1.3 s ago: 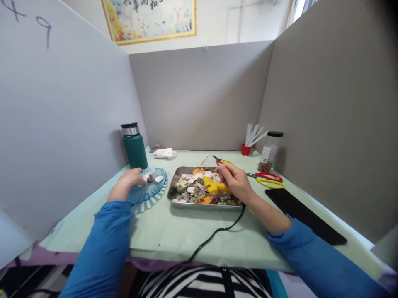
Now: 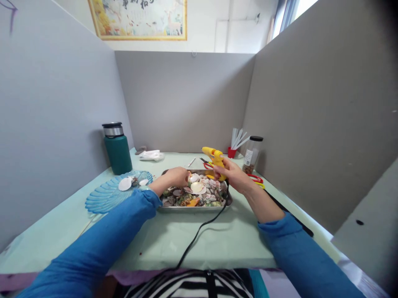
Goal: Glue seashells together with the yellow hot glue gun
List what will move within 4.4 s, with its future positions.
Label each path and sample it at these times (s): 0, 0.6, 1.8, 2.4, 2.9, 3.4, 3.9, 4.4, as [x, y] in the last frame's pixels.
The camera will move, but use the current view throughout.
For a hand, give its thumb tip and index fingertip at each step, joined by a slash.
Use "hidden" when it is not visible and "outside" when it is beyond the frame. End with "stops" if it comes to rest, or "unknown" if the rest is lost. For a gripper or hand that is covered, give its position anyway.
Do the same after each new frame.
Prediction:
yellow hot glue gun: [215, 159] [213, 161] [206, 169] [206, 169] [205, 169] [208, 165] stops
left hand: [187, 186]/[186, 184] [182, 180]/[186, 173] [178, 182]/[182, 177] [174, 187]/[175, 186] [173, 183]/[176, 183] [194, 179]/[193, 180] stops
right hand: [214, 166]/[211, 163] [209, 168]/[208, 170] [201, 178]/[202, 177] stops

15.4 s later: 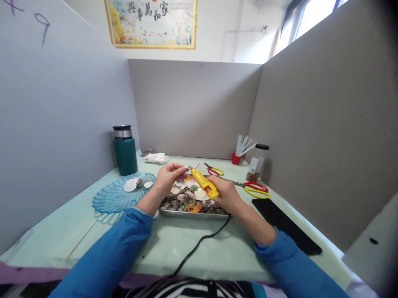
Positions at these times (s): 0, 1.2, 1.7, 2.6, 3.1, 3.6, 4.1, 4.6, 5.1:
yellow hot glue gun: [206, 184] [202, 197] stops
pink and white scallop shell: hidden hidden [206, 185] [201, 173] [196, 177] stops
left hand: [187, 168]/[184, 168] [190, 171]/[186, 171] [191, 172]/[187, 172] [189, 168]/[186, 168] [188, 168]/[186, 168] [192, 171]/[190, 171] stops
right hand: [210, 192]/[204, 183] [207, 189]/[203, 187] [207, 183]/[205, 185] [198, 178]/[201, 177] [200, 179]/[197, 176] [198, 180]/[199, 182] stops

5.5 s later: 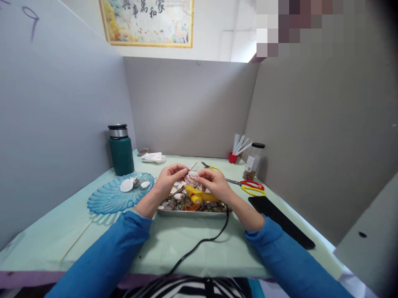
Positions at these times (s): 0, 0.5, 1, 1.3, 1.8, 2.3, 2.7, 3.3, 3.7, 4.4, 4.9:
pink and white scallop shell: [193, 178] [193, 178] [194, 178] [194, 173] [196, 169] [194, 173] [192, 179] [191, 178] [192, 174] stops
left hand: [188, 170]/[188, 171] [192, 175]/[191, 173] [194, 178]/[191, 175] [194, 177]/[191, 165] [195, 178]/[196, 166] [192, 172]/[193, 175] [194, 174]/[192, 176] [192, 174]/[194, 177] [192, 174]/[195, 172] [191, 176]/[198, 170] [194, 177]/[198, 172]

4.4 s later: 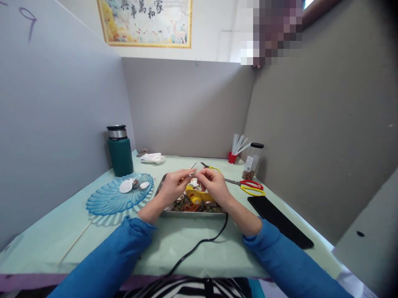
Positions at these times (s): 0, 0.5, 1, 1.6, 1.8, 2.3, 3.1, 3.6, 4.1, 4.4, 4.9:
left hand: [191, 177]/[197, 171] [193, 178]/[198, 173] [194, 178]/[199, 174] [195, 179]/[194, 185] [195, 181]/[195, 186] [195, 181]/[195, 188] [193, 178]/[197, 174] [190, 177]/[195, 171] [189, 177]/[196, 172] stops

